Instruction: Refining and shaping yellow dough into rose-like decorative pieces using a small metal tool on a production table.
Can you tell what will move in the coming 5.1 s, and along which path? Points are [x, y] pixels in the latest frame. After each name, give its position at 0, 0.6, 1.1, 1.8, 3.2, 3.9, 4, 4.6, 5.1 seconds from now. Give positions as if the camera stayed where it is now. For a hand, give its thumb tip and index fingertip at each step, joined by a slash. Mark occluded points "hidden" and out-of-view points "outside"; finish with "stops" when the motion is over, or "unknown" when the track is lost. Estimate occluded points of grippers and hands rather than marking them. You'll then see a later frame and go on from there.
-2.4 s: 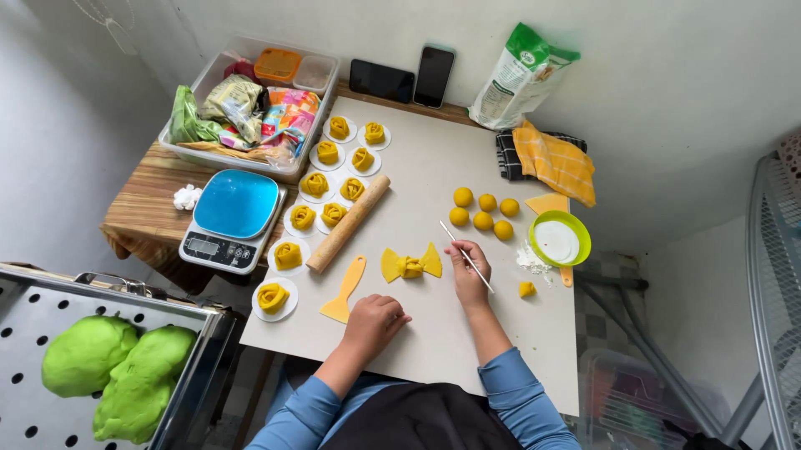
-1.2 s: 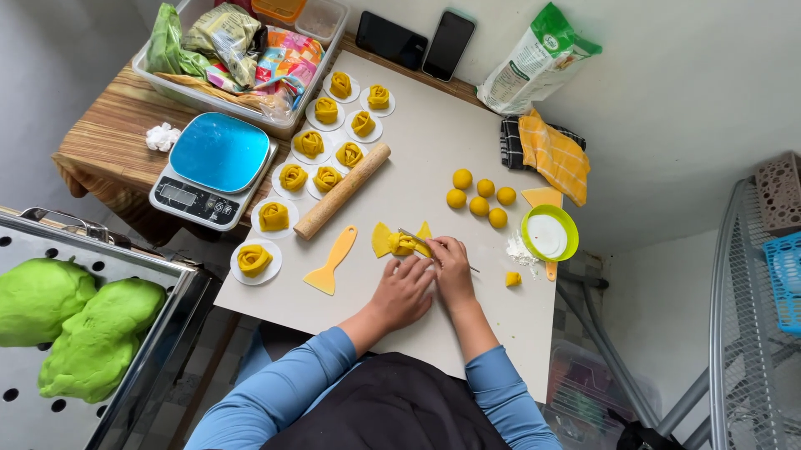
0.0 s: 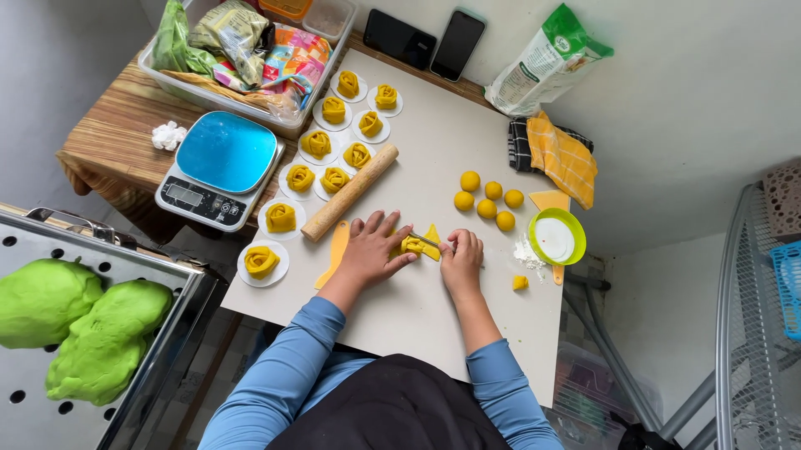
thin metal rod: [444, 249] [445, 244] [453, 246] [444, 244] [443, 231] [440, 219] [439, 218] [453, 235] [451, 265]
left hand: [415, 254]/[411, 230] [417, 250]/[410, 224] [415, 259]/[413, 228] [415, 254]/[408, 226] [417, 258]/[408, 223] [416, 252]/[402, 217] [416, 251]/[401, 216] [408, 249]/[402, 215] [426, 292]/[424, 251]
right hand: [441, 243]/[452, 242] [442, 236]/[453, 240] [451, 245]/[460, 249] [427, 262]/[438, 240] [426, 242]/[433, 222] [428, 218]/[430, 202] [437, 220]/[434, 206] [460, 246]/[467, 248] [461, 261]/[460, 258]

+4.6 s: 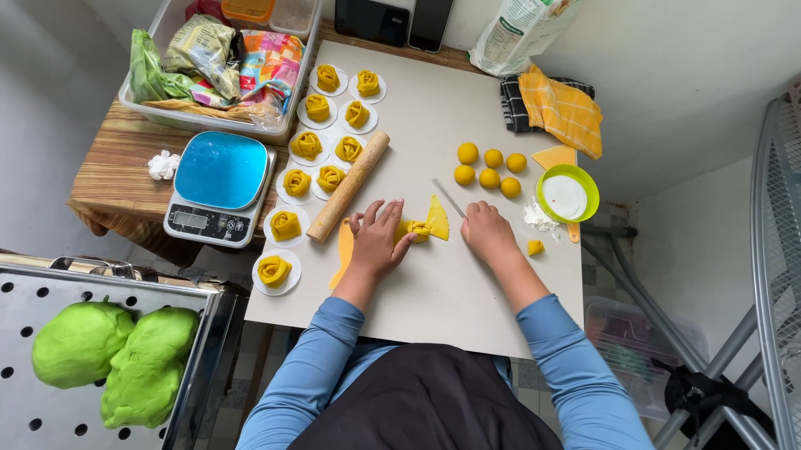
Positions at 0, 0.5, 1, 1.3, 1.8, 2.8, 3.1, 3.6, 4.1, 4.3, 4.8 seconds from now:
thin metal rod: [458, 210] [460, 241] [437, 225] [445, 226] [441, 221] [451, 235] [455, 238] [455, 246] [458, 247] [458, 249] [471, 274]
left hand: [414, 233]/[403, 200] [438, 273]/[429, 232] [444, 297]/[436, 261] [447, 297]/[432, 256] [448, 301]/[434, 258] [447, 303]/[431, 258] [447, 302]/[432, 258] [448, 300]/[432, 258] [446, 298]/[433, 259] [445, 297]/[432, 260] [437, 294]/[433, 273]
right hand: [467, 220]/[475, 221] [470, 235]/[469, 233] [443, 221]/[438, 215] [449, 241]/[435, 214] [444, 244]/[427, 208] [461, 268]/[450, 234] [459, 271]/[453, 240] [454, 268]/[457, 244] [460, 265]/[460, 245] [460, 265]/[460, 247] [496, 285]/[487, 279]

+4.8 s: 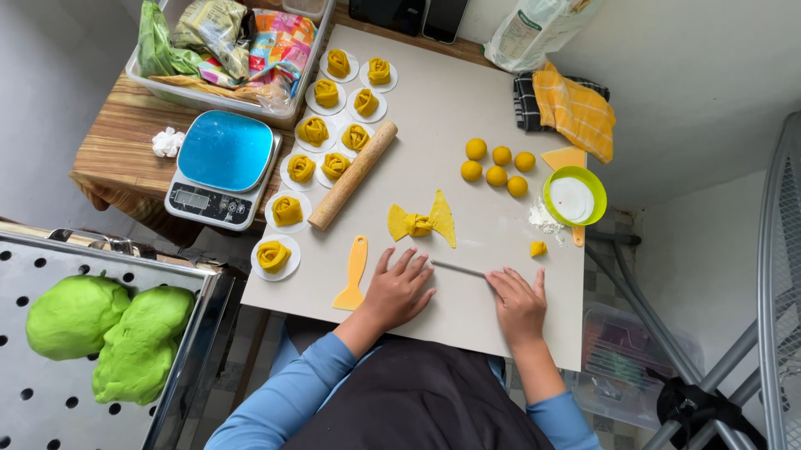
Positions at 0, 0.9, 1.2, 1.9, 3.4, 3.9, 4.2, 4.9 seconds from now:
thin metal rod: [471, 273] [519, 248] stops
small orange plastic scraper: [354, 274] [354, 270] [368, 264] [514, 246] [472, 213] [467, 203] [457, 203] [442, 201]
yellow dough rose with flat petals: [419, 225] [419, 225] [419, 225] [419, 225] [417, 221] [415, 216] stops
left hand: [435, 290]/[433, 269] [355, 281]/[347, 258] [367, 273]/[362, 265] [398, 265]/[395, 247] [414, 166]/[416, 154] [416, 166]/[417, 155] [416, 165]/[418, 154] [410, 193]/[430, 181]
right hand: [495, 285]/[487, 279] [473, 268]/[473, 258] [495, 272]/[504, 254] [536, 239]/[540, 234] [491, 206]/[497, 203] [486, 192]/[488, 190] [474, 192]/[476, 189] [455, 196]/[455, 194]

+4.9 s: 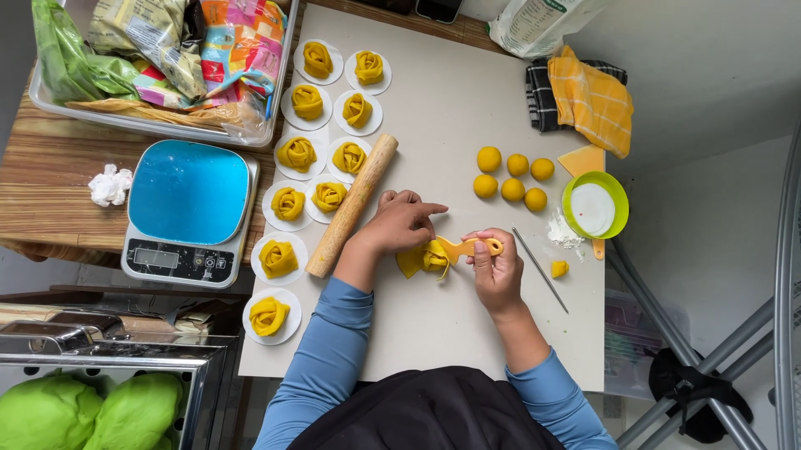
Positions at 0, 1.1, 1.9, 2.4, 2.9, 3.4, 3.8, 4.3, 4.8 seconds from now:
small orange plastic scraper: [467, 247] [479, 241] [487, 250] [480, 246] [480, 246] [482, 244] [483, 244] [484, 245] [489, 246]
left hand: [426, 235]/[447, 215] [440, 234]/[438, 232] [433, 231]/[428, 232] [432, 236]/[427, 234] [432, 240]/[431, 235] [428, 239]/[440, 228] [425, 238]/[440, 226] [425, 247]/[430, 240] [420, 261]/[425, 255]
right hand: [482, 242]/[482, 238] [500, 232]/[491, 227] [509, 246]/[502, 238] [502, 238]/[497, 231] [502, 237]/[497, 230] [504, 236]/[500, 227] [505, 234]/[499, 225] [509, 236]/[502, 227] [514, 243]/[509, 232]

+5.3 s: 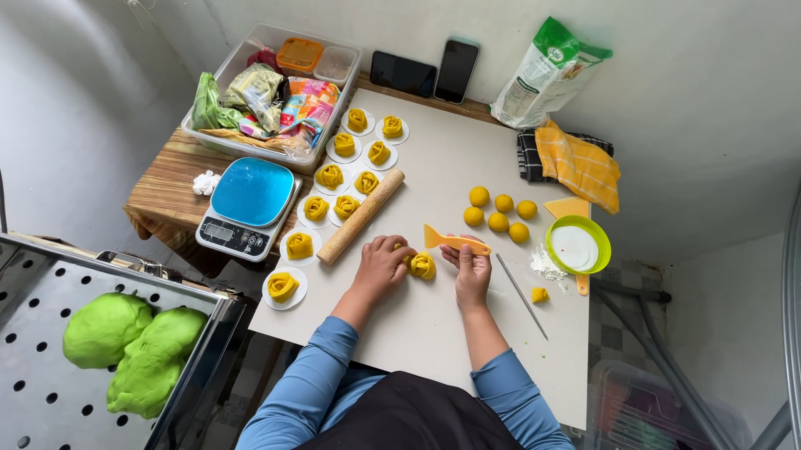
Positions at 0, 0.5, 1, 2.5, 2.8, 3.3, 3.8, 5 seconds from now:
thin metal rod: [522, 296] [522, 296] [518, 293] [457, 220] [450, 224] [450, 223] [445, 226] [445, 227]
small orange plastic scraper: [454, 243] [493, 261] [472, 294] stops
yellow dough rose with flat petals: [422, 266] [421, 264] [418, 261] [413, 242] stops
left hand: [401, 263]/[413, 255] [403, 265]/[413, 253] [401, 261]/[409, 249] [400, 243]/[409, 241] stops
right hand: [466, 245]/[461, 238] [500, 254]/[509, 242] [508, 299]/[522, 296] [440, 204]/[436, 221] [430, 209]/[430, 225] [431, 208]/[429, 225] [424, 211]/[423, 227] [424, 212]/[423, 227]

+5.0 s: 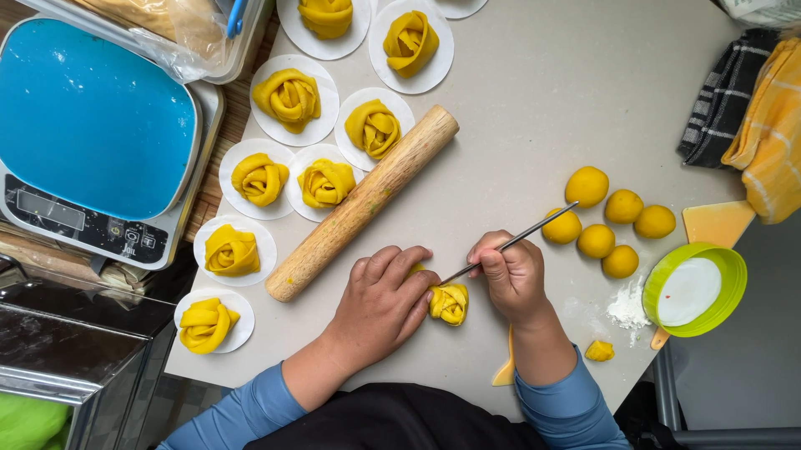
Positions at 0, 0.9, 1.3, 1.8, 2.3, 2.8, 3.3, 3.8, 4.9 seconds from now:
thin metal rod: [508, 244] [511, 241] [515, 241] [548, 243] [582, 354] [556, 369] [549, 380] stops
yellow dough rose with flat petals: [448, 304] [449, 303] [450, 302] [450, 306] [449, 325] [454, 351] [455, 355] stops
left hand: [428, 292]/[433, 282] [428, 294]/[432, 285] [430, 296]/[435, 285] [430, 301]/[435, 284] [431, 354]/[429, 339] [448, 383]/[447, 358] [450, 377]/[446, 351] [462, 375]/[449, 357] [463, 378]/[451, 364]
right hand: [486, 249]/[474, 265] [494, 245]/[479, 265] [498, 245]/[483, 265] [536, 241]/[516, 248] [578, 345]/[555, 341] [551, 364]/[531, 354] [545, 375]/[528, 364] [541, 376]/[523, 364] [536, 379]/[520, 369]

